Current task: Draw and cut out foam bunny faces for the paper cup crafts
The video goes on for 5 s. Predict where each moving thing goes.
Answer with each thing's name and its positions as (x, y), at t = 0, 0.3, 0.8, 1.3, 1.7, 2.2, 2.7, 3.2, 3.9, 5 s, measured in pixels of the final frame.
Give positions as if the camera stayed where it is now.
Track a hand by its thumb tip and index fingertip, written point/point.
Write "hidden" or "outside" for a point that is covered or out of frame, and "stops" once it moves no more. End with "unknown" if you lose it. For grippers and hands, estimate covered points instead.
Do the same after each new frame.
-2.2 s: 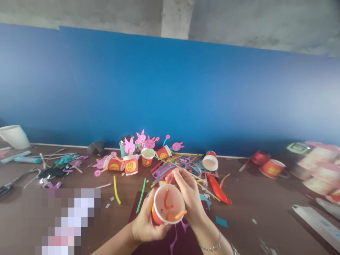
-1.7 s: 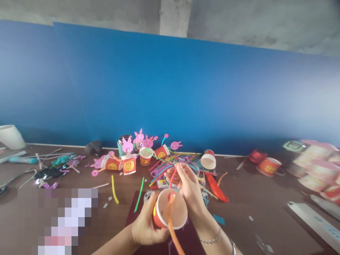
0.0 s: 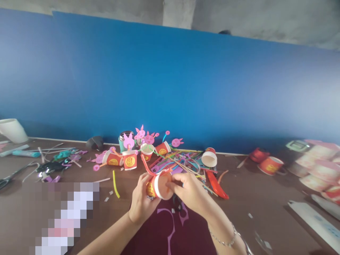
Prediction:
red paper cup with yellow emblem: (160, 186) (163, 189) (163, 190) (154, 177) (150, 175) (159, 182) (156, 178) (156, 180) (162, 185) (166, 191)
orange pipe cleaner: (171, 185) (171, 187) (165, 182) (160, 178) (167, 191) (179, 206) (171, 186) (169, 188) (185, 203) (189, 214)
red pipe cleaner: (147, 166) (152, 168) (157, 166) (156, 164) (140, 157) (147, 164) (140, 163) (142, 162) (148, 166) (157, 168)
left hand: (159, 191)/(153, 176) (160, 192)/(157, 178) (164, 196)/(159, 180) (158, 184)/(150, 170) (156, 180)/(148, 170) (162, 192)/(156, 176) (162, 185)/(150, 173) (162, 187)/(154, 175) (166, 194)/(158, 177) (168, 201)/(164, 183)
right hand: (169, 184)/(171, 193) (169, 188)/(173, 196) (171, 197)/(175, 203) (164, 186)/(163, 192) (175, 194)/(174, 197) (167, 176)/(163, 178) (170, 175)/(168, 173) (169, 190)/(164, 193) (171, 179)/(169, 178) (173, 193)/(169, 196)

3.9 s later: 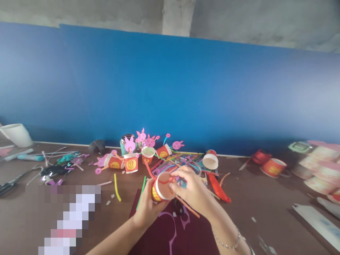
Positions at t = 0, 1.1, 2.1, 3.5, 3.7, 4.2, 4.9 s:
red paper cup with yellow emblem: (163, 188) (167, 194) (165, 187) (162, 183) (164, 182) (172, 185) (170, 195)
orange pipe cleaner: (186, 205) (190, 217) (174, 185) (166, 171) (168, 170) (175, 165) hidden
red pipe cleaner: (149, 169) (158, 171) (147, 174) (146, 170) (149, 168) (166, 164) (167, 176)
left hand: (167, 197)/(159, 180) (170, 204)/(165, 185) (167, 197)/(161, 181) (167, 193)/(153, 169) (165, 190)/(155, 168) (166, 169)/(172, 168) (172, 179)/(174, 188)
right hand: (172, 182)/(170, 180) (174, 196)/(170, 199) (171, 170)/(167, 178) (159, 187)/(166, 163) (163, 185)/(166, 163) (170, 183)/(172, 160) (170, 198)/(169, 167)

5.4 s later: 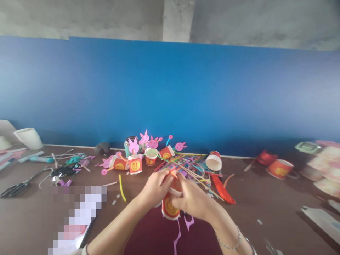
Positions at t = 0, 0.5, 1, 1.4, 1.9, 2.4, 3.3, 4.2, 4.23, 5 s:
red paper cup with yellow emblem: (172, 200) (169, 190) (172, 184) (172, 184) (171, 180) (175, 186) (144, 176) (132, 178) (132, 178) (135, 182)
orange pipe cleaner: hidden (177, 169) (185, 170) (184, 169) (188, 162) (179, 169) hidden hidden hidden hidden
red pipe cleaner: (173, 173) (169, 168) (170, 168) (171, 167) (165, 163) (170, 168) (131, 166) (126, 168) stops
left hand: (171, 175)/(169, 183) (171, 168)/(173, 174) (183, 192)/(176, 165) (183, 189)/(175, 165) (179, 181)/(168, 161) (182, 193)/(178, 171) (148, 174)/(132, 160) (138, 177)/(116, 162) (138, 177)/(117, 162) unknown
right hand: (172, 195)/(169, 177) (174, 178)/(166, 171) (175, 169)/(173, 174) (174, 169)/(173, 172) (184, 164)/(180, 163) (179, 170)/(183, 184) (172, 182)/(167, 181) (159, 206)/(155, 204) stops

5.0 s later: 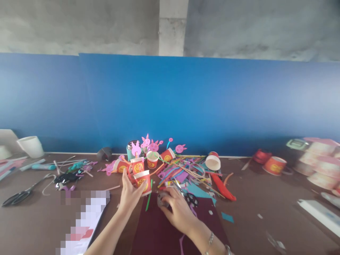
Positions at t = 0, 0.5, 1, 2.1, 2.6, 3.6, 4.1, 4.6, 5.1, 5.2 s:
clear tape roll: (163, 200) (163, 201) hidden (163, 206) (163, 208) (154, 206) (150, 205) (150, 205) (155, 201) (156, 200)
pink-purple foam sheet: (180, 175) (180, 175) (180, 175) (178, 168) (191, 159) (173, 222) stops
small black-handled scissors: (188, 196) (182, 190) (182, 185) (196, 191) stops
right hand: (164, 207)/(162, 206) (182, 190)/(180, 187) (188, 192)/(181, 187) (187, 166)/(183, 169) (202, 159)/(196, 156) (185, 228)/(177, 201) (199, 212)/(192, 199) (195, 218)/(190, 204) (198, 223)/(188, 202) (197, 221)/(190, 201)

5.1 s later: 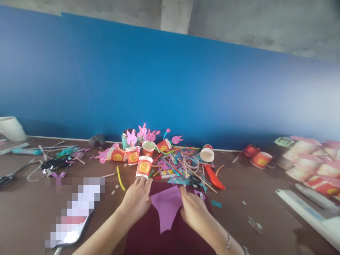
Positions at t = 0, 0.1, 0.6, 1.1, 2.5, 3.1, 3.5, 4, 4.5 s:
clear tape roll: (150, 189) (151, 189) (160, 212) (159, 201) (156, 199) stops
white marker with red end: (167, 176) (167, 176) (167, 176) (167, 176) (167, 176) (160, 178) (161, 171) (159, 173) (173, 181)
thin curved pink foam scrap: hidden hidden (188, 203) (197, 195) stops
left hand: (144, 195)/(152, 182) (151, 190)/(156, 181) (159, 217)/(165, 210) (158, 208)/(163, 183) (158, 221)/(161, 202) (157, 218)/(162, 202) stops
right hand: (189, 208)/(181, 189) (188, 207)/(183, 189) (202, 196)/(194, 189) (174, 212)/(167, 188) (179, 210)/(168, 195) (167, 181)/(162, 185) (162, 172)/(158, 172) (158, 174)/(156, 174) (171, 170)/(163, 167)

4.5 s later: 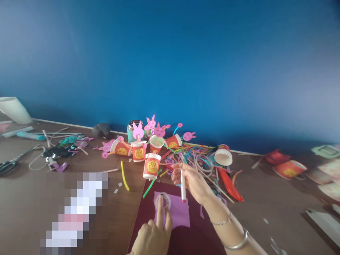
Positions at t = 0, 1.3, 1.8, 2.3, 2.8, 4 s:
white marker with red end: (183, 186) (152, 182) (151, 183) (155, 181) (159, 182) (185, 197)
left hand: (161, 225)/(168, 208) (172, 228)/(169, 209) (171, 228)/(169, 209) (169, 228)/(170, 207) (167, 228)/(170, 207) (158, 230)/(169, 209)
right hand: (182, 175)/(173, 169) (148, 187)/(154, 197) (147, 188)/(153, 196) (151, 184)/(156, 194) (154, 186)/(159, 193) (176, 194)/(173, 200)

